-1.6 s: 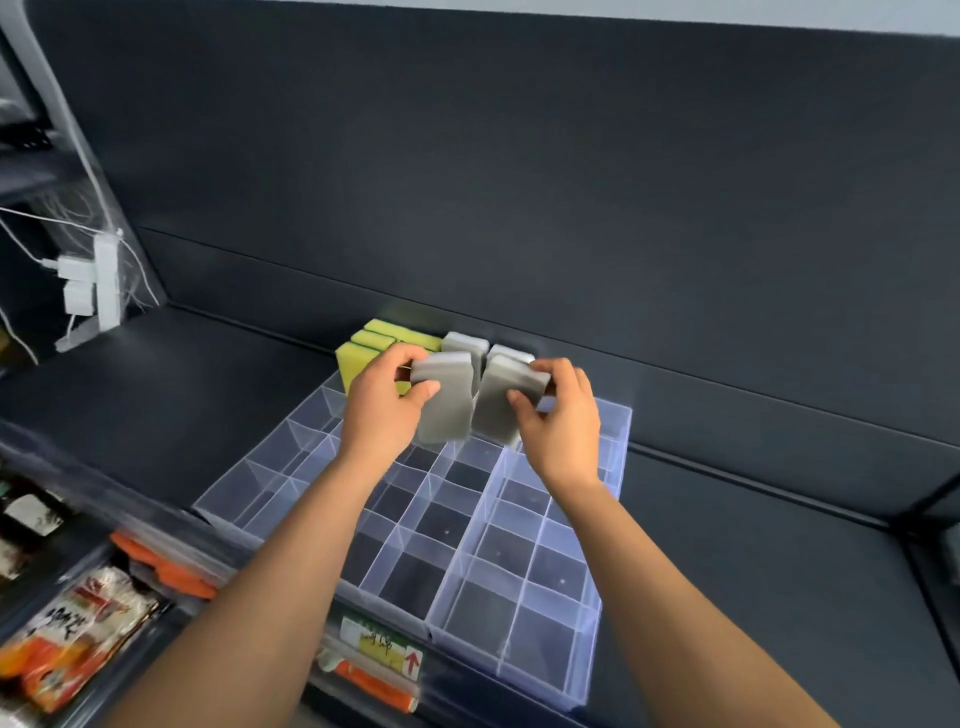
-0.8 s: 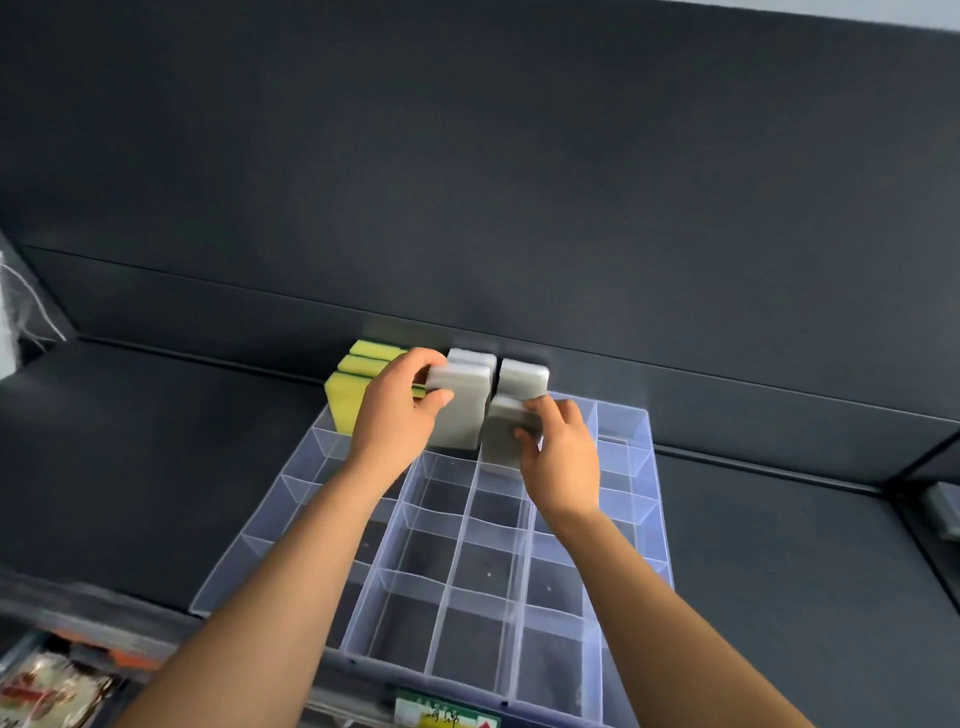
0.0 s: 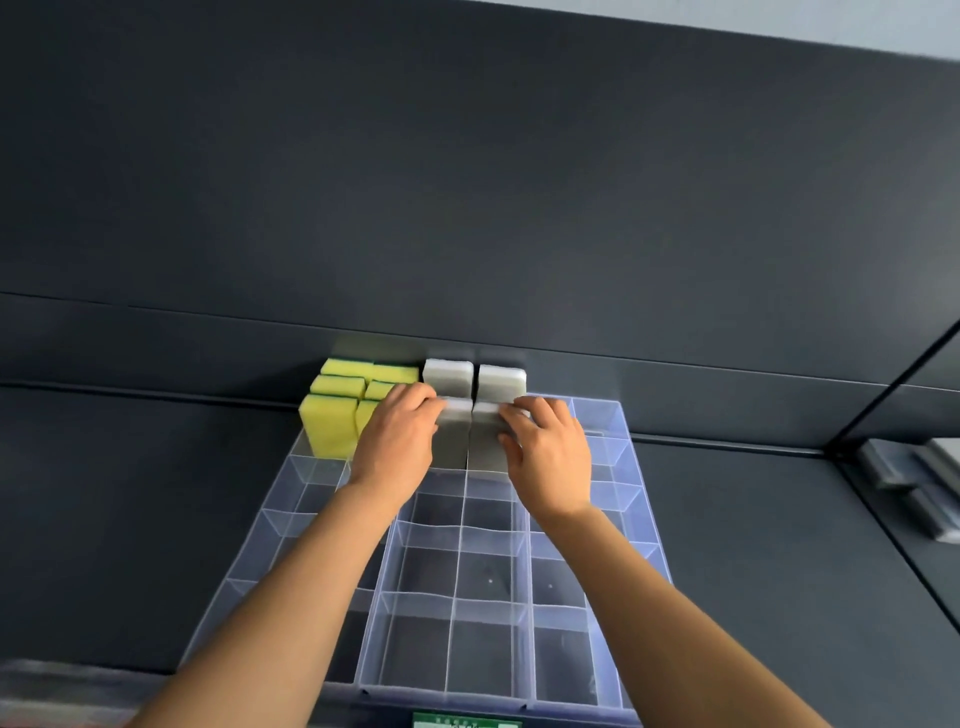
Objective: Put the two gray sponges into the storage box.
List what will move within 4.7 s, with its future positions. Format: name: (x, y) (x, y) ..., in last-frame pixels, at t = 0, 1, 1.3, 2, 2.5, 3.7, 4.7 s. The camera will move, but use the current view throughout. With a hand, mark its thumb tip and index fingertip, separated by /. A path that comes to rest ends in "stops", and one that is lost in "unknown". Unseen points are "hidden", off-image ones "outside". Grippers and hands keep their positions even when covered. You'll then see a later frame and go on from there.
gray sponge: (489, 435) (471, 426) stops
gray sponge: (945, 458) (945, 458) (945, 458) (945, 458) (931, 458) (869, 547) (590, 416)
gray sponge: hidden outside outside outside outside outside (676, 410)
left hand: (421, 438)/(437, 415) (703, 597)/(736, 551) (892, 688)/(934, 650) outside outside (949, 533)/(937, 499) (602, 415)/(605, 384)
right hand: (508, 441)/(505, 419) (854, 638)/(861, 582) outside outside outside outside (700, 402)/(706, 380)

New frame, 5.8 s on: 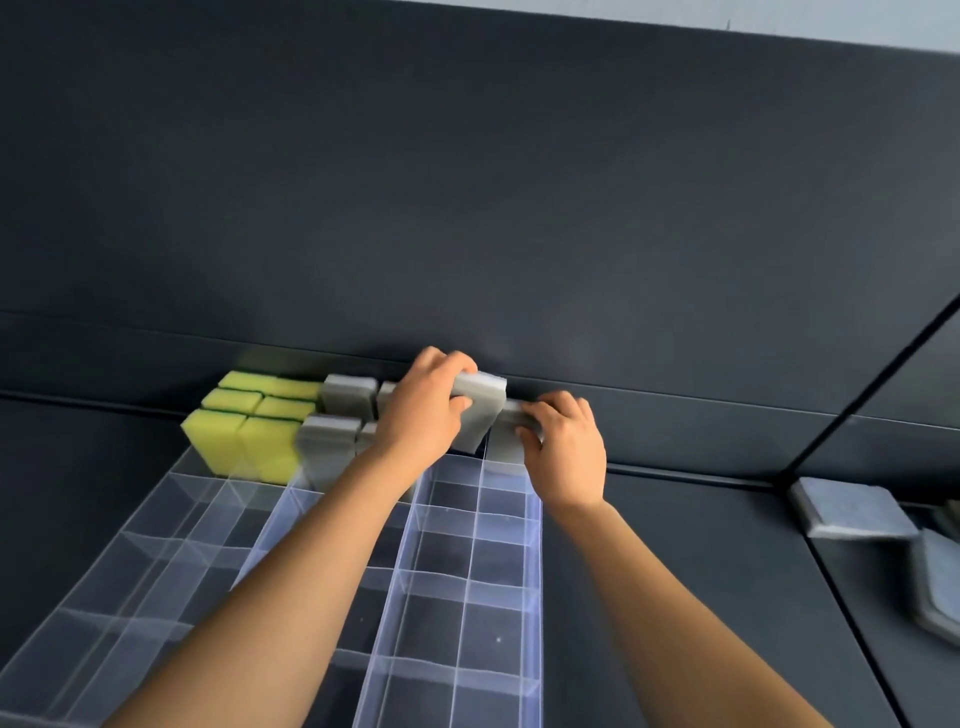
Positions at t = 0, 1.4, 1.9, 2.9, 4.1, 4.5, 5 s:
gray sponge: (850, 509) (850, 509) (850, 509) (866, 515) (845, 654) (723, 686) (516, 661)
gray sponge: (938, 582) (938, 582) (938, 582) (929, 576) (947, 628) (807, 641) (607, 616)
left hand: (463, 396)/(471, 372) (540, 525)/(565, 494) (795, 682)/(823, 653) (883, 546)/(862, 492) (860, 639)/(835, 596) (712, 659)/(707, 631) (493, 639)/(493, 612)
right hand: (527, 429)/(524, 413) (652, 567)/(666, 518) outside outside/(946, 571) outside (848, 632)/(843, 580) (631, 600)/(626, 550)

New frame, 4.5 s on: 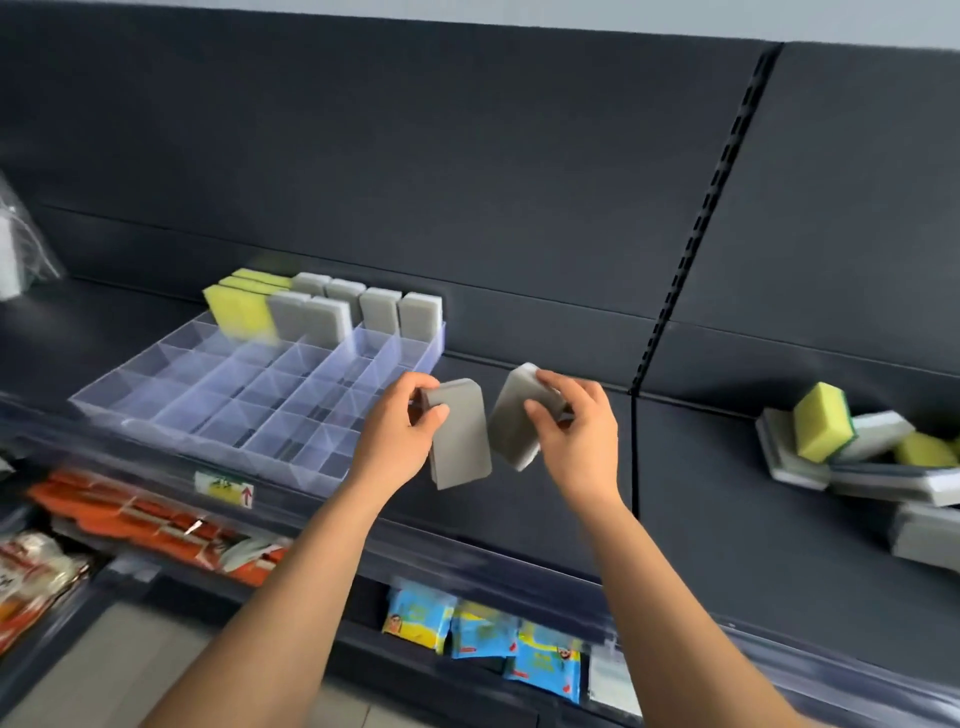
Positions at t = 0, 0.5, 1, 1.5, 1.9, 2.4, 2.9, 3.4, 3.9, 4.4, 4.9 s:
gray sponge: (458, 434) (326, 392) (327, 329) (338, 309) (349, 314) (355, 316) (362, 326) (361, 333) (352, 326) stops
gray sponge: (519, 416) (380, 373) (385, 316) (390, 341) (388, 342) (388, 342) (388, 338) (385, 339) (398, 335) stops
left hand: (442, 405)/(440, 387) (308, 367)/(309, 350) (307, 308)/(308, 293) (322, 292)/(323, 275) (334, 301)/(342, 285) (341, 302)/(348, 286) (327, 324)/(354, 309) (338, 344)/(349, 330) (374, 369)/(386, 344) (529, 450)/(540, 425) (750, 493)/(766, 460)
right hand: (534, 402)/(537, 370) (392, 359)/(391, 328) (400, 308)/(396, 284) (405, 338)/(397, 318) (407, 346)/(395, 325) (410, 343)/(396, 324) (408, 342)/(396, 321) (406, 346)/(395, 321) (429, 404)/(446, 365) (592, 487)/(616, 455) (818, 566)/(844, 525)

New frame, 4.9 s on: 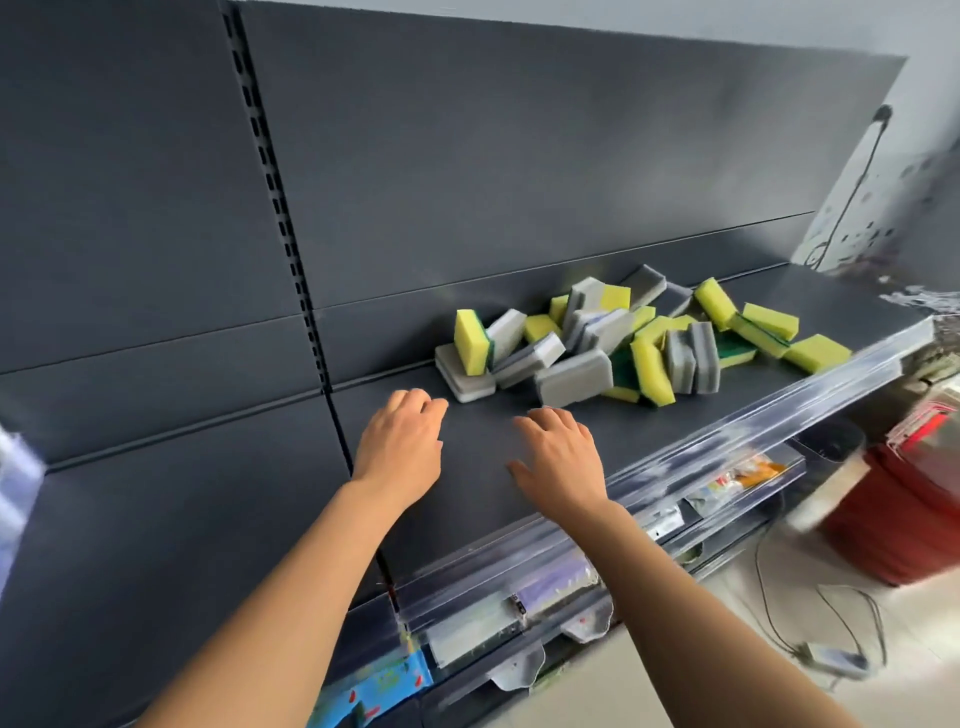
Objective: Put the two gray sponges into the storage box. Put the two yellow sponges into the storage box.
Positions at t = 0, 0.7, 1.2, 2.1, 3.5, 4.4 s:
yellow sponge with green pad: (473, 341) (471, 322) (498, 308) (482, 386) outside outside
yellow sponge with green pad: (653, 371) (645, 348) (657, 319) (534, 345) outside outside
left hand: (443, 431)/(443, 397) (492, 340)/(489, 322) (526, 335)/(508, 291) (478, 361)/(462, 355) outside outside
right hand: (508, 456)/(511, 414) (626, 377)/(636, 342) (659, 327)/(649, 308) (533, 332)/(532, 343) outside outside

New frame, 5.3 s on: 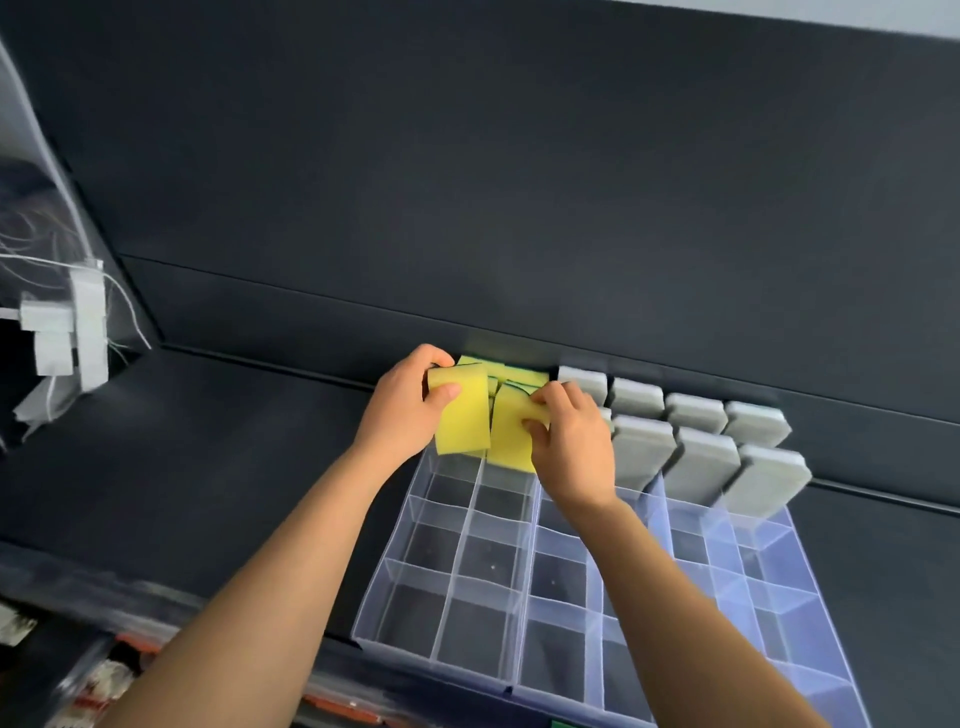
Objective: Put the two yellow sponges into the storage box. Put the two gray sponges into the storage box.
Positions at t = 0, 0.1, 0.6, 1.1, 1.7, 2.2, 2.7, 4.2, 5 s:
yellow sponge with green pad: (461, 408) (459, 408) (460, 411) (461, 415) (463, 427) (463, 444) (449, 434) stops
yellow sponge with green pad: (516, 429) (516, 428) (513, 435) (507, 456) (507, 457) (503, 455) stops
left hand: (452, 382)/(453, 362) (453, 382)/(453, 361) (456, 387)/(459, 365) (455, 394)/(461, 374) (458, 412)/(465, 393) (431, 444)/(457, 417) (480, 468)/(493, 431) outside outside
right hand: (537, 423)/(537, 405) (540, 425)/(539, 408) (522, 441)/(531, 420) (510, 469)/(523, 456) (513, 460)/(521, 450) (523, 468)/(518, 467) (569, 503)/(579, 457) outside outside

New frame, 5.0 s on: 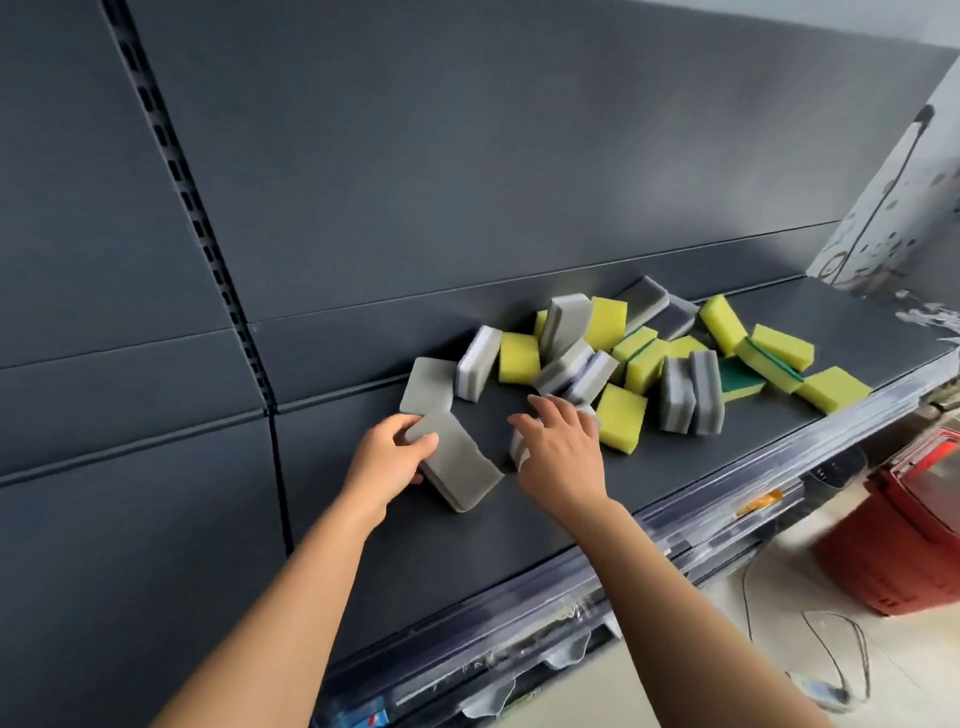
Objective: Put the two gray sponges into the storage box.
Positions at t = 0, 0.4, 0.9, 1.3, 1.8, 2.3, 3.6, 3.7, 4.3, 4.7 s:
gray sponge: (454, 461) (433, 473) (274, 562) outside outside outside outside outside outside outside
gray sponge: (543, 438) (504, 434) (353, 515) outside outside outside outside outside outside outside
left hand: (431, 434)/(429, 418) (401, 449)/(396, 423) (235, 535)/(220, 496) outside outside outside outside outside outside outside
right hand: (528, 451)/(509, 413) (495, 427)/(486, 395) (344, 475)/(345, 442) outside outside outside outside outside outside outside

